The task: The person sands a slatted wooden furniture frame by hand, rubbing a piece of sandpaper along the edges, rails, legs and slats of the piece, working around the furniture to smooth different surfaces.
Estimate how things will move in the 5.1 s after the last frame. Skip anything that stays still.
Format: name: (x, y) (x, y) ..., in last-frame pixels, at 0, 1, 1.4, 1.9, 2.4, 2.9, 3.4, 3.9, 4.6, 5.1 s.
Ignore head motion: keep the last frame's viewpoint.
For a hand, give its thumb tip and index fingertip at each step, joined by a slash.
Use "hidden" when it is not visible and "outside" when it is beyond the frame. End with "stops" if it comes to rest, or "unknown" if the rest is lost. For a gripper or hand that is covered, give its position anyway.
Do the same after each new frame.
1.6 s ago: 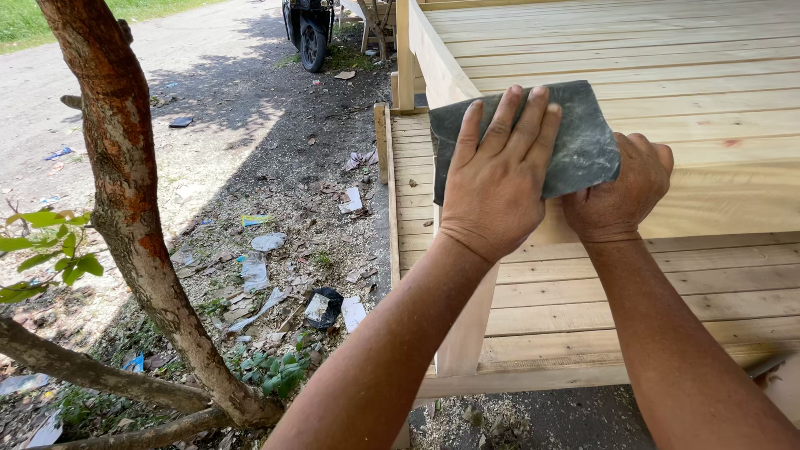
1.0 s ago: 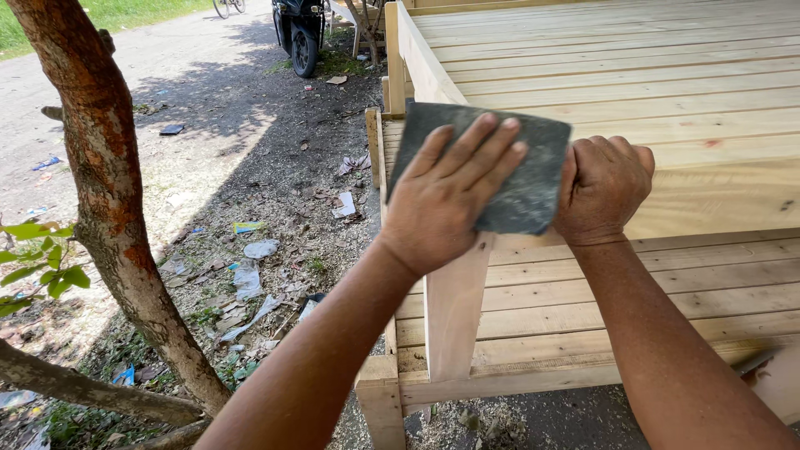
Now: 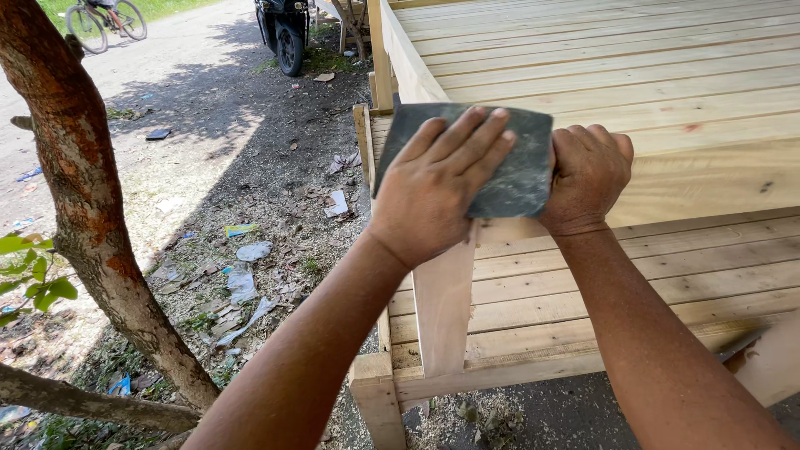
dark gray sandpaper sheet: (466, 159) (469, 161) (459, 119) (458, 107) (472, 126) (469, 149) (457, 146) (446, 150) (442, 119) (441, 118)
left hand: (482, 189)/(510, 131) (475, 190)/(507, 137) (450, 144)/(447, 141) (446, 130)/(444, 126) (468, 144)/(461, 139) (503, 153)/(488, 154) (512, 109)/(501, 103) (450, 154)/(460, 133) (448, 130)/(437, 147) (442, 121)/(441, 116)
right hand: (528, 137)/(548, 163) (541, 128)/(548, 158) (544, 130)/(543, 157) (543, 130)/(544, 160) (541, 129)/(543, 160) (543, 139)/(540, 156) (547, 132)/(544, 161) (544, 129)/(547, 162) (547, 132)/(546, 161) (549, 134)/(548, 160)

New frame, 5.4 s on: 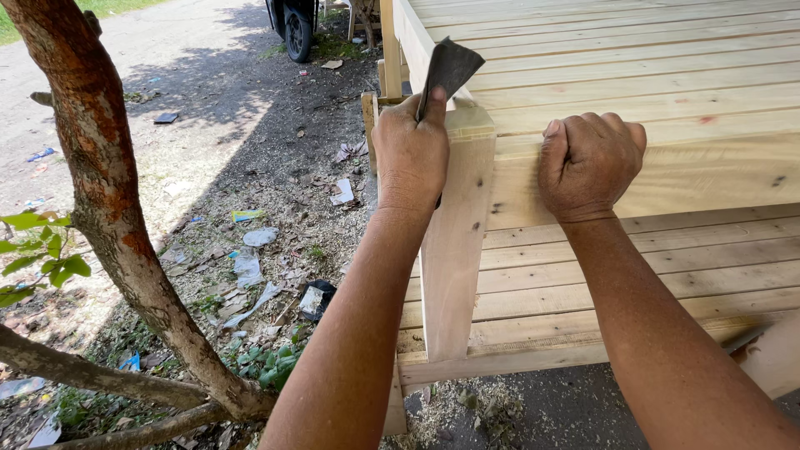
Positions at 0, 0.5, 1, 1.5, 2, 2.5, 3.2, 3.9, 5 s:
dark gray sandpaper sheet: (441, 82) (427, 80) (418, 85) (427, 101) (449, 112) (451, 124) (438, 81) (441, 101) (440, 79)
left hand: (436, 96)/(440, 124) (430, 87)/(439, 128) (422, 101)/(435, 150) (430, 119)/(436, 158) (449, 108)/(451, 100) (454, 133)/(453, 111) (443, 90)/(445, 118) (441, 107)/(440, 106) (444, 86)/(448, 130)

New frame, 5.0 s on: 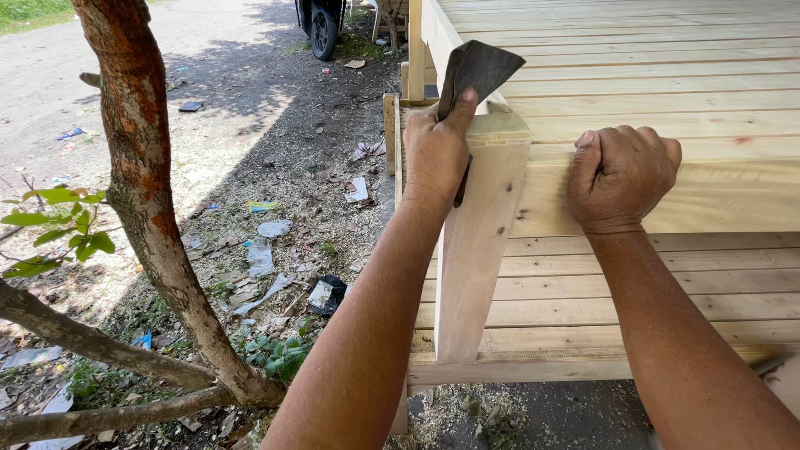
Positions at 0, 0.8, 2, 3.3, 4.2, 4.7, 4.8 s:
dark gray sandpaper sheet: (470, 82) (465, 114) (494, 145) (468, 289) (465, 278) (463, 297) (461, 292)
left hand: (474, 90)/(474, 133) (466, 130)/(474, 153) (496, 178)/(532, 115) (484, 316)/(503, 288) (470, 294)/(496, 263) (471, 314)/(496, 289) (468, 310)/(492, 290)

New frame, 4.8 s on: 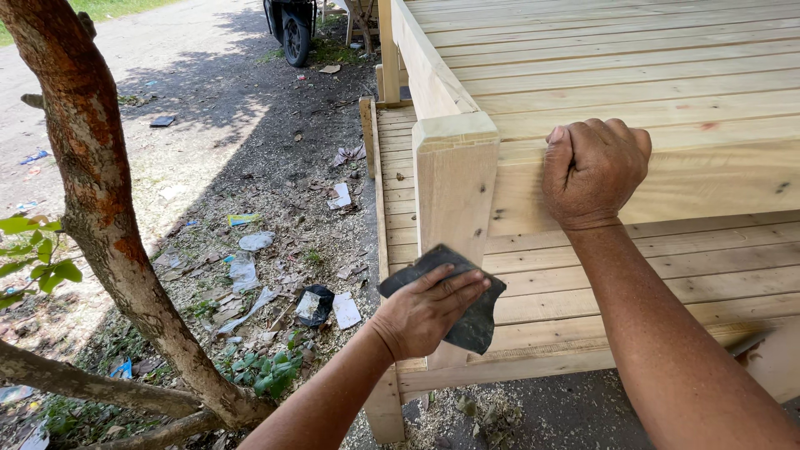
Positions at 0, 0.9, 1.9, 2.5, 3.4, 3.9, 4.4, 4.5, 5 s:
dark gray sandpaper sheet: (448, 295) (463, 321) (439, 333) (446, 347) (450, 344) (444, 343) (433, 373) (428, 378) (451, 373)
left hand: (456, 312)/(478, 291) (475, 338)/(487, 309) (450, 347)/(473, 322) (442, 364)/(475, 337) (456, 361)/(482, 331) (456, 362)/(475, 342) (437, 387)/(466, 364) (428, 398)/(451, 370) (452, 398)/(468, 368)
right hand: (566, 129)/(561, 156) (570, 127)/(562, 150) (570, 127)/(564, 154) (575, 120)/(570, 150) (567, 137)/(550, 137) (483, 279)/(490, 293) (453, 277)/(454, 260) (455, 277)/(457, 259) (463, 279)/(462, 260)

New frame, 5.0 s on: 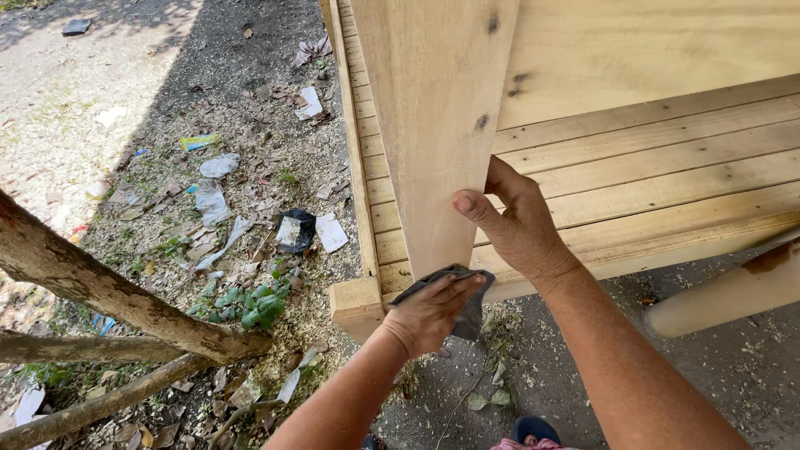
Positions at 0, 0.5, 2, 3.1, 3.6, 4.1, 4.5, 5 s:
dark gray sandpaper sheet: (448, 296) (436, 303) (420, 285) (433, 303) (427, 305) (413, 309) (408, 329) (449, 306)
left hand: (449, 321)/(464, 289) (431, 327)/(452, 298) (415, 313)/(442, 281) (435, 321)/(465, 289) (427, 322)/(453, 294) (415, 337)/(420, 306) (417, 362)/(426, 344) (424, 321)/(442, 270)

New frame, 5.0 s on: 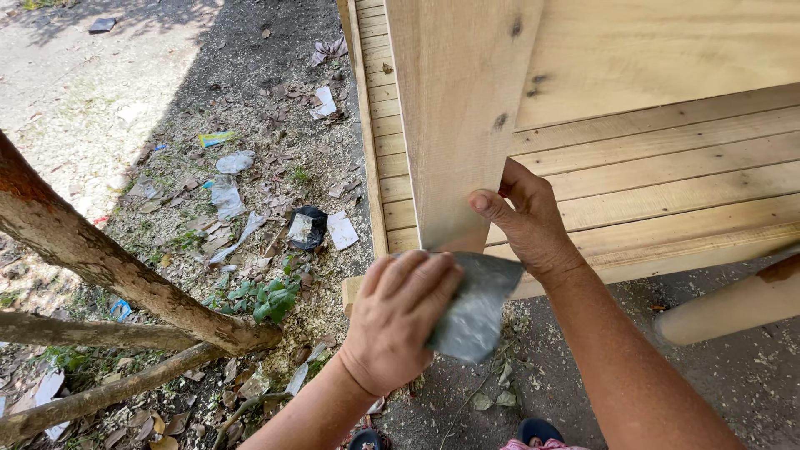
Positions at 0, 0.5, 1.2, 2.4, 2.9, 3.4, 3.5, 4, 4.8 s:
dark gray sandpaper sheet: (460, 302) (454, 295) (445, 345) (438, 224) outside outside outside (638, 8) outside
left hand: (435, 316)/(454, 267) (444, 283)/(454, 288) (426, 317)/(434, 332) (407, 169)/(414, 193) outside outside outside outside outside
right hand: (475, 197)/(470, 173) (495, 213)/(499, 213) (455, 303)/(451, 310) (459, 164)/(448, 174) (599, 18)/outside (674, 55)/outside (563, 82)/outside (569, 123)/(596, 27) (718, 64)/(798, 27)

